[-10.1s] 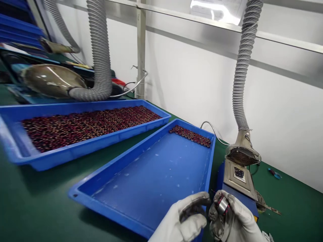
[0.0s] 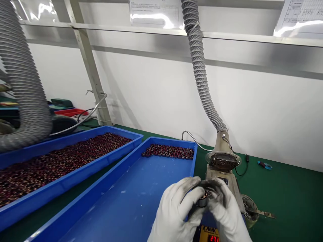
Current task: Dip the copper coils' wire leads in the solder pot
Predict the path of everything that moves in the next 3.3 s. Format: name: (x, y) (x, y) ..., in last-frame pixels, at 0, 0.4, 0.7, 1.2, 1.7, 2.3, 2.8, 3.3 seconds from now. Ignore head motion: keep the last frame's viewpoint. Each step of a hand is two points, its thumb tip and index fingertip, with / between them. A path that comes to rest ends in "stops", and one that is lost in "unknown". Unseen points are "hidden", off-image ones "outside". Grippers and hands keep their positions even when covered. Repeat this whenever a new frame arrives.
copper-wound stator coil: (202, 199) (198, 202) (199, 200) (198, 200) (197, 203) (199, 206) (193, 213) (198, 205)
left hand: (200, 203)/(202, 191) (198, 208)/(205, 194) (180, 194)/(184, 186) (183, 200)/(186, 185) (185, 204)/(189, 192) (188, 211)/(195, 213) (192, 199)/(197, 192) (182, 200)/(178, 197)
right hand: (211, 201)/(210, 184) (204, 201)/(201, 190) (203, 204)/(201, 192) (203, 201)/(200, 196) (203, 202)/(199, 195) (203, 207)/(201, 195) (191, 216)/(192, 221) (193, 209)/(198, 220)

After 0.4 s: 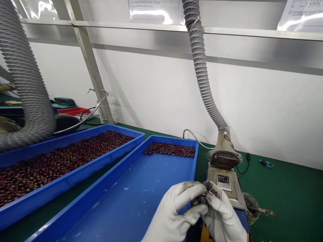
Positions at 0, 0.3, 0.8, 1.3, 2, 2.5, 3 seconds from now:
copper-wound stator coil: (200, 199) (200, 197) (200, 198) (198, 200) (200, 203) (195, 210) (200, 202)
left hand: (200, 205)/(207, 191) (182, 191)/(186, 183) (185, 197)/(188, 183) (187, 201)/(191, 189) (190, 208)/(197, 210) (194, 196)/(198, 189) (184, 197)/(180, 194)
right hand: (206, 198)/(202, 187) (205, 201)/(202, 189) (205, 199)/(202, 193) (204, 200)/(201, 193) (205, 204)/(203, 192) (193, 213)/(194, 218) (195, 206)/(200, 217)

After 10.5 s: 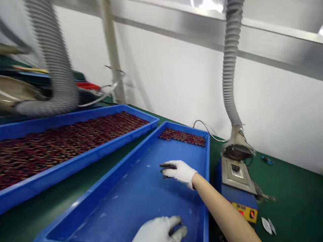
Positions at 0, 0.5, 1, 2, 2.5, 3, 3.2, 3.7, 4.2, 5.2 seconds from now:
copper-wound stator coil: hidden hidden (243, 205) (242, 190) (235, 189) (234, 185) (236, 186) (232, 189) (234, 191) (232, 193)
right hand: (165, 172)/(163, 168) outside (246, 207)/(244, 192) (253, 187)/(247, 175) (242, 193)/(234, 183) (241, 187)/(231, 179) (246, 186)/(231, 179) (237, 190)/(230, 182) (239, 192)/(231, 182) (231, 194)/(234, 202)

